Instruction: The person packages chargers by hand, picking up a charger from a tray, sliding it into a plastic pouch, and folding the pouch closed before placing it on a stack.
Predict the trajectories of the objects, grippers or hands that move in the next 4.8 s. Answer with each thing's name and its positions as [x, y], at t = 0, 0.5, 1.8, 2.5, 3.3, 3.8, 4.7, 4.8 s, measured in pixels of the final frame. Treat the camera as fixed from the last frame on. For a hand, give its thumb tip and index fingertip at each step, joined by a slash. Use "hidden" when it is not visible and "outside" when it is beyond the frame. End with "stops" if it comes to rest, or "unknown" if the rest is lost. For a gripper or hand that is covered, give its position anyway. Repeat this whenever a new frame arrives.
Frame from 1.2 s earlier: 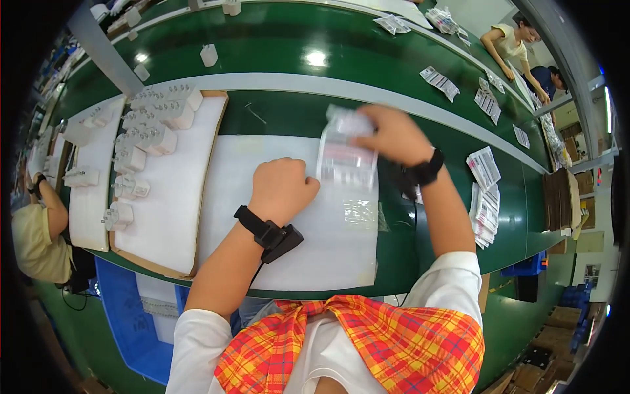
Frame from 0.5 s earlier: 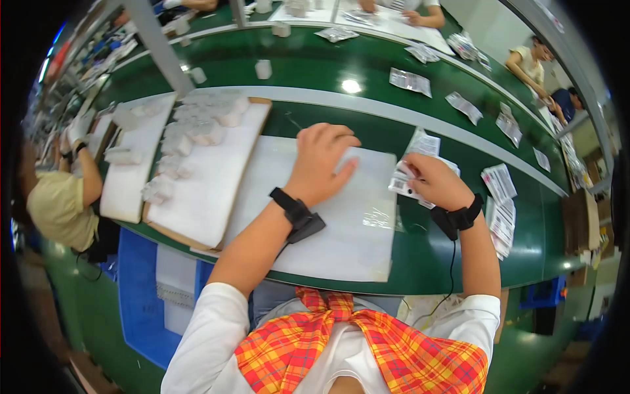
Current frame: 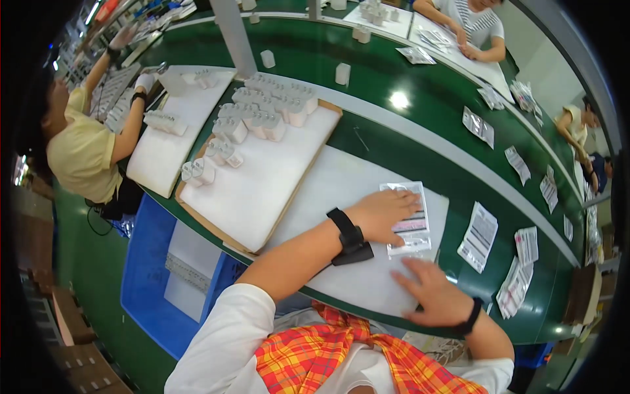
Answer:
printed plastic pouch: [406, 219] hidden [406, 209] [431, 213] [429, 216] [433, 219] [430, 218] [428, 218]
white charger: [343, 74] [359, 76] hidden [418, 236] hidden hidden hidden hidden
left hand: [402, 233]/[415, 208] [426, 218]/[428, 207] [399, 222]/[416, 199] [423, 200]/[418, 196] [396, 222]/[408, 218] [399, 224]/[414, 217] [405, 227]/[412, 211] [405, 223]/[410, 209]
right hand: [411, 300]/[400, 274] [344, 81]/[363, 70] [414, 236]/[422, 227] [434, 228]/[438, 216] [410, 238]/[405, 233] [422, 247]/[421, 246] [438, 228]/[454, 198] [441, 231]/[453, 198]

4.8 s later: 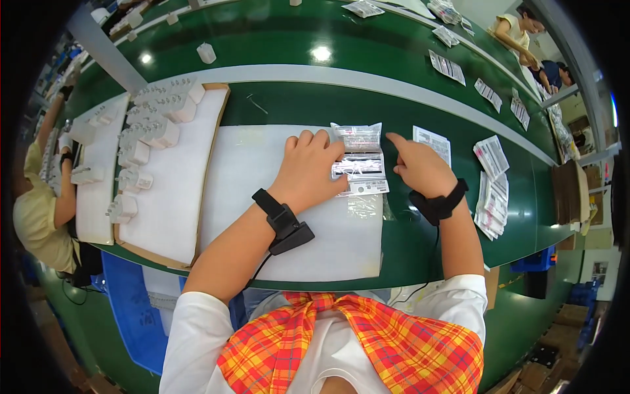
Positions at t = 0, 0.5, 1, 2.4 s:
printed plastic pouch: [358, 160] [382, 43] [381, 33] [381, 33]
white charger: [206, 53] [206, 53] [206, 53] [265, 40]
left hand: [337, 173]/[337, 156] [332, 152]/[330, 150] [336, 151]/[335, 142] [364, 181]/[371, 155]
right hand: [385, 169]/[386, 129] [397, 63]/[408, 47] [424, 173]/[422, 163] [269, 32]/[274, 25]

